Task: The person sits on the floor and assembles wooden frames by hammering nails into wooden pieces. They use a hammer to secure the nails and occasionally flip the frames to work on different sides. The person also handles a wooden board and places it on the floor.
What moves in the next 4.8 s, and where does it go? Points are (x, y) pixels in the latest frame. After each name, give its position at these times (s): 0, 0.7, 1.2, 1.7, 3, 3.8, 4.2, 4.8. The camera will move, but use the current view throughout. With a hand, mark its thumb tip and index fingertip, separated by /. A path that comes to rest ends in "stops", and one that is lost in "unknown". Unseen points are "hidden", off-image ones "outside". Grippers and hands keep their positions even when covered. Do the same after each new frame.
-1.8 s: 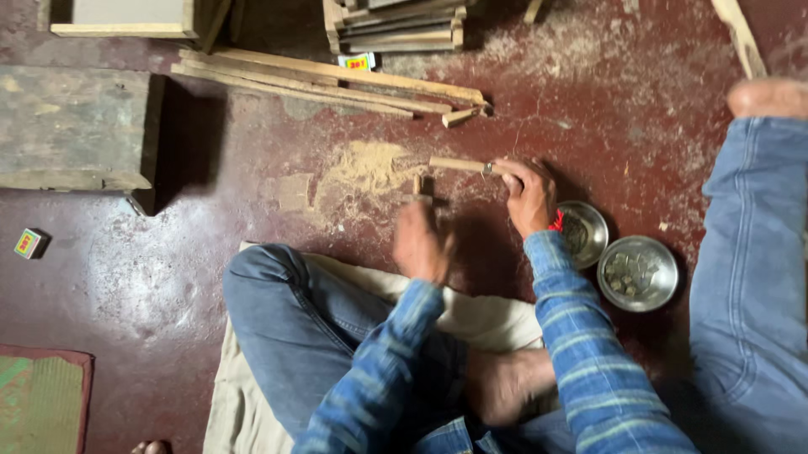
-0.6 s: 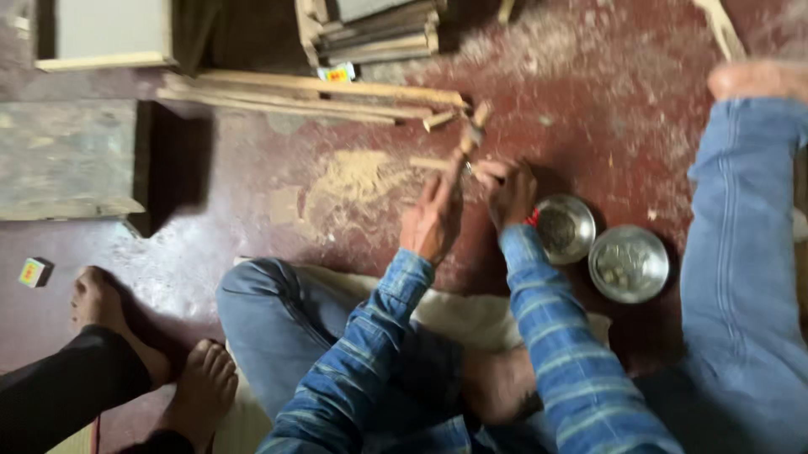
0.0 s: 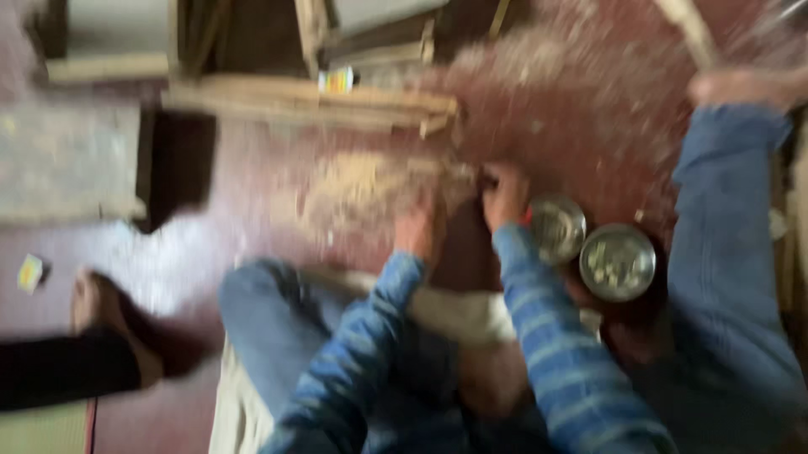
small hammer with wooden handle: (432, 195) (387, 201) (391, 199) (384, 226) (389, 230) stops
left hand: (439, 218)/(430, 179) (398, 219)/(380, 199) (401, 218)/(384, 198) (394, 248)/(375, 230) (401, 246)/(382, 231) stops
right hand: (487, 185)/(485, 169) (453, 179)/(453, 167) (455, 178)/(455, 169) (539, 211)/(548, 205) (488, 173)/(487, 165) (468, 163)/(470, 160) (470, 167)/(473, 164) (462, 165)/(467, 162)

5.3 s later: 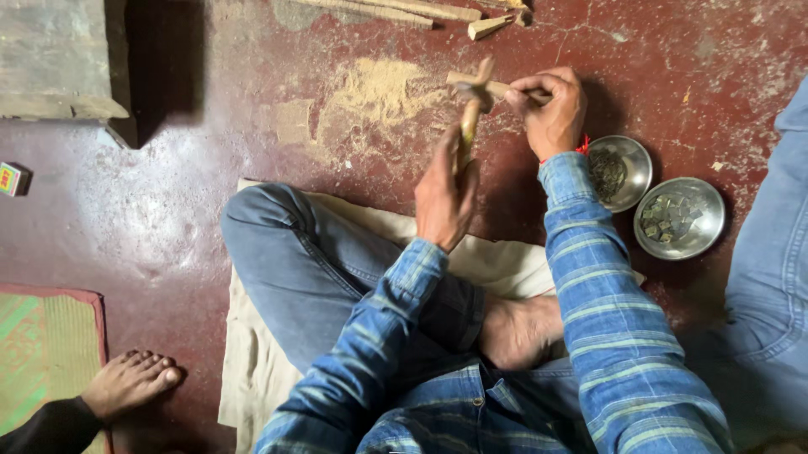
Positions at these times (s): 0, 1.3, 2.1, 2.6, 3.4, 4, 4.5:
small hammer with wooden handle: (470, 120) (523, 79) (520, 68) (543, 74) (377, 126) (333, 95) (333, 95)
short wooden strip with metal hanger: (508, 91) (511, 93) (509, 95) (499, 101) (498, 108) (491, 104) (499, 104)
left hand: (470, 166)/(451, 126) (482, 140)/(474, 93) (472, 135)/(471, 97) (488, 139)/(489, 93) (388, 138)/(373, 123) (340, 26)/(311, 12) outside
right hand: (508, 100)/(516, 92) (515, 105)/(523, 87) (523, 107)/(527, 100) (519, 112)/(521, 102) (512, 117)/(517, 104) (517, 114)/(512, 100) (525, 119)/(521, 100)

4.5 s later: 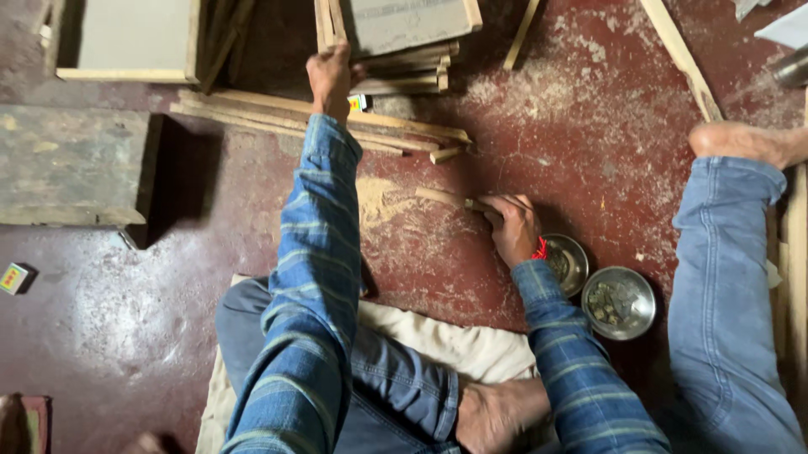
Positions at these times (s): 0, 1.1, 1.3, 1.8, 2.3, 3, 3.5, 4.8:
short wooden strip with metal hanger: (467, 203) (466, 183) (464, 183) (463, 182) (463, 184) (463, 184) (452, 304) (429, 239)
wooden frame with wood-grain board and grey back: (407, 19) (407, 19) (407, 19) outside outside (434, 88) (424, 150) (448, 165)
bunch of long wooden strips: (309, 121) (309, 86) (312, 80) (293, 85) stops
left hand: (339, 33)/(347, 43) (361, 97)/(380, 60) (362, 80)/(377, 44) outside (305, 6)/(302, 20) (339, 130)/(339, 127) (351, 199)/(352, 199) (392, 213)/(388, 196)
right hand: (490, 213)/(485, 198) (489, 200)/(481, 189) (487, 199)/(481, 184) (488, 200)/(484, 186) (460, 167)/(461, 143) (563, 153)/(566, 140) (484, 298)/(479, 281) (468, 251)/(470, 234)

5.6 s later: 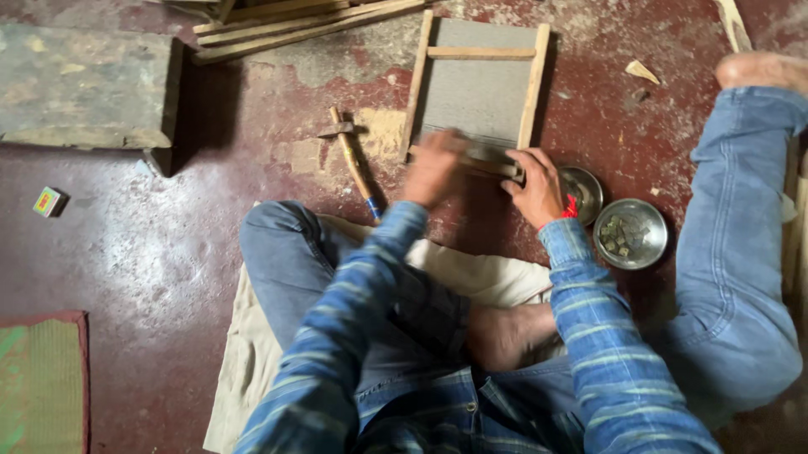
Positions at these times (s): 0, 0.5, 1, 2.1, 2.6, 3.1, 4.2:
short wooden strip with metal hanger: (477, 163) (459, 162) (460, 164) (461, 166) (458, 167) (453, 168) (455, 174)
left hand: (456, 163)/(467, 144) (405, 161)/(409, 146) (409, 163)/(411, 148) (408, 163)/(413, 151) (396, 152)/(391, 130) (401, 155)/(401, 141) (407, 160)/(392, 149)
right hand: (508, 181)/(511, 153) (505, 180)/(507, 164) (504, 183)/(507, 164) (511, 182)/(510, 169) (511, 184)/(515, 154) (500, 183)/(505, 169) (506, 183)/(509, 170)

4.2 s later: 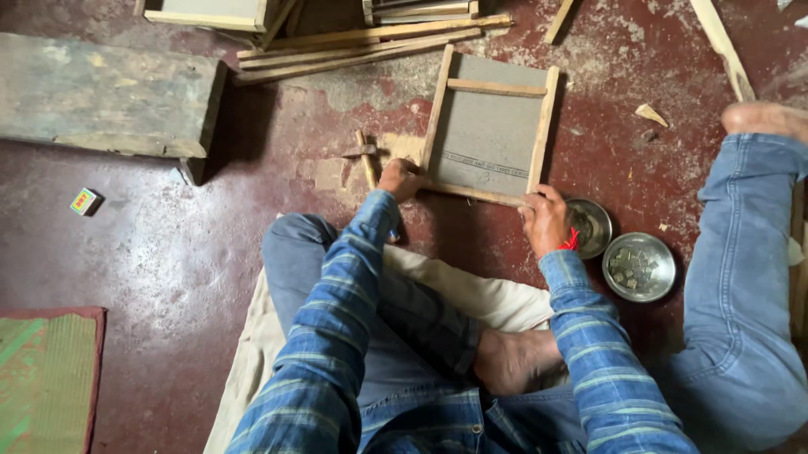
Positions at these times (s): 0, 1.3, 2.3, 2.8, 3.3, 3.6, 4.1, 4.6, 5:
short wooden strip with metal hanger: (475, 193) (489, 190) (490, 212) (492, 193) (492, 189) (493, 188) (497, 184) (494, 189) (488, 186)
wooden frame with wood-grain board and grey back: (490, 127) (501, 126) (504, 145) (507, 123) stops
left hand: (427, 178)/(413, 167) (431, 168)/(437, 171) (436, 186)/(440, 189) (440, 168)/(436, 171) (431, 182)/(426, 170) (426, 186)/(423, 169) (434, 178)/(431, 169) stops
right hand: (523, 206)/(526, 192) (525, 194)/(522, 192) (524, 210)/(515, 209) (526, 219)/(543, 195) (534, 205)/(545, 191) (533, 208)/(542, 191) (539, 205)/(545, 191) (538, 207)/(547, 191) (533, 204)/(541, 192)

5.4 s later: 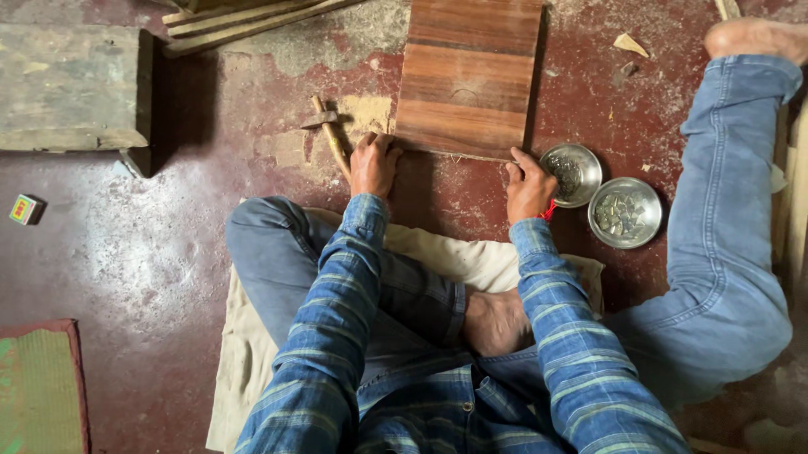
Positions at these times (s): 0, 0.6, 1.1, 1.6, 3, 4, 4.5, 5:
small hammer with wooden handle: (333, 141) (333, 141) (326, 144) (323, 139) (314, 132) (345, 142) (380, 148) (382, 148)
short wooden strip with metal hanger: (456, 155) (451, 156) (431, 153) (431, 153) (431, 153) hidden hidden hidden
left hand: (398, 150)/(391, 139) (394, 150)/(388, 140) (353, 164)/(342, 153) (365, 179)/(321, 154) (367, 181)/(323, 155) (375, 192)/(363, 187) (406, 192)/(392, 186) (404, 197)/(381, 172)
right hand: (508, 165)/(515, 149) (506, 164)/(513, 149) (549, 177)/(561, 170) (557, 178)/(564, 177) (415, 125)/(415, 118) (406, 141)/(414, 137) stops

